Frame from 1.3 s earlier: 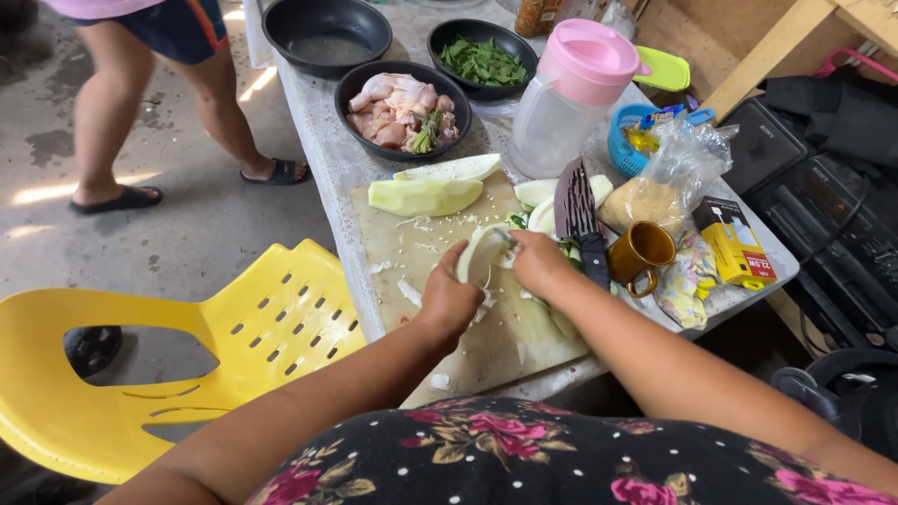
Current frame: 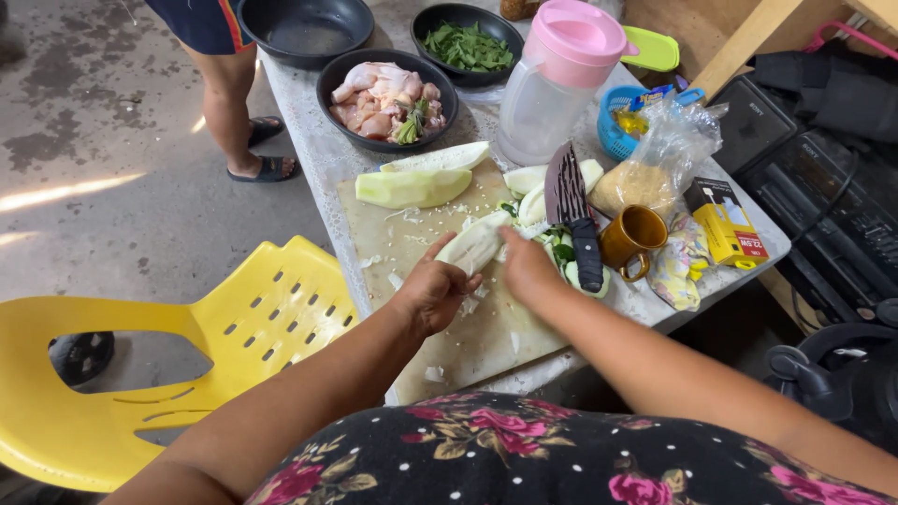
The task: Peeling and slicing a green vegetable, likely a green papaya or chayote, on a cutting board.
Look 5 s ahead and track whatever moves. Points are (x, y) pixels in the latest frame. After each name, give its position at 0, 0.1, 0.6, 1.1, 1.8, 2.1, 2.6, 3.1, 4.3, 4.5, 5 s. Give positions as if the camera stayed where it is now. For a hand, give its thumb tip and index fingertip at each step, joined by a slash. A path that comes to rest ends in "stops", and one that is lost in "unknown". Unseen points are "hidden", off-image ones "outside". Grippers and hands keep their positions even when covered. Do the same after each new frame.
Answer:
peeled pale papaya wedge: (473, 244) (474, 242) (474, 242) (471, 244) (468, 224) (473, 193) (467, 195) (464, 198) (507, 201) (520, 198) (534, 228)
metal spoon: hidden hidden hidden (503, 241) (511, 244) (582, 178) (573, 210) (539, 264) (550, 261) (565, 259) (604, 266)
left hand: (464, 282)/(454, 233) (462, 281)/(452, 232) (461, 281)/(451, 230) (445, 244)/(450, 223) (446, 231)/(460, 235) (445, 207)/(456, 198) (434, 202)/(442, 190) (417, 190)/(430, 206) (502, 261)/(497, 223) (511, 231)/(499, 206) (498, 198)/(491, 197)
right hand: (509, 247)/(501, 224) (499, 268)/(487, 247) (521, 240)/(510, 211) (510, 250)/(504, 233) (510, 257)/(509, 234) (587, 183)/(581, 174) (550, 176)/(542, 190) (502, 211)/(502, 231) (539, 218)/(533, 237) (550, 219)/(548, 236) (584, 233)/(579, 250)

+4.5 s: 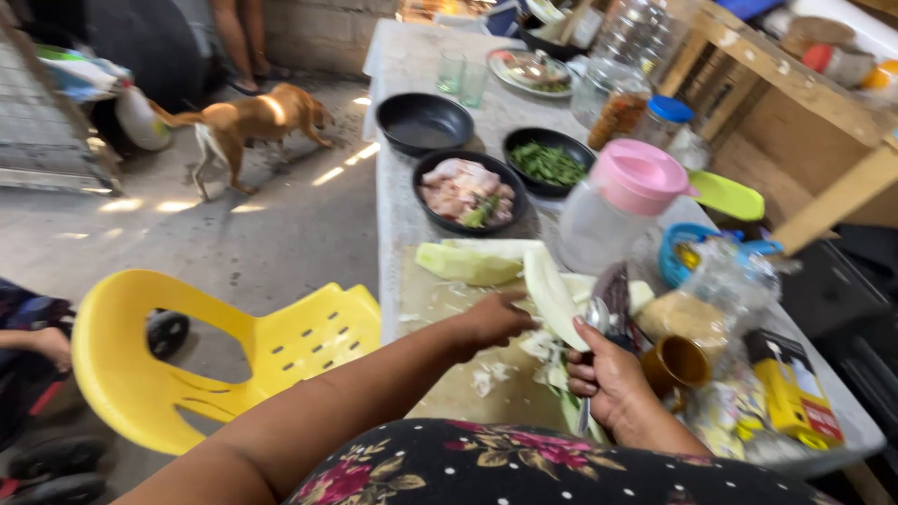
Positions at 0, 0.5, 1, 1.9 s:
peeled pale papaya wedge: (554, 297) (562, 328) (540, 266) (558, 240)
metal spoon: (589, 368) (626, 385) (673, 330) (612, 203)
left hand: (539, 326)/(536, 302) (533, 292)/(528, 290) (507, 282)/(504, 277) (552, 256)/(532, 251)
right hand: (580, 324)/(576, 341) (610, 345)/(603, 362) (656, 297)/(647, 316) (627, 208)/(615, 202)

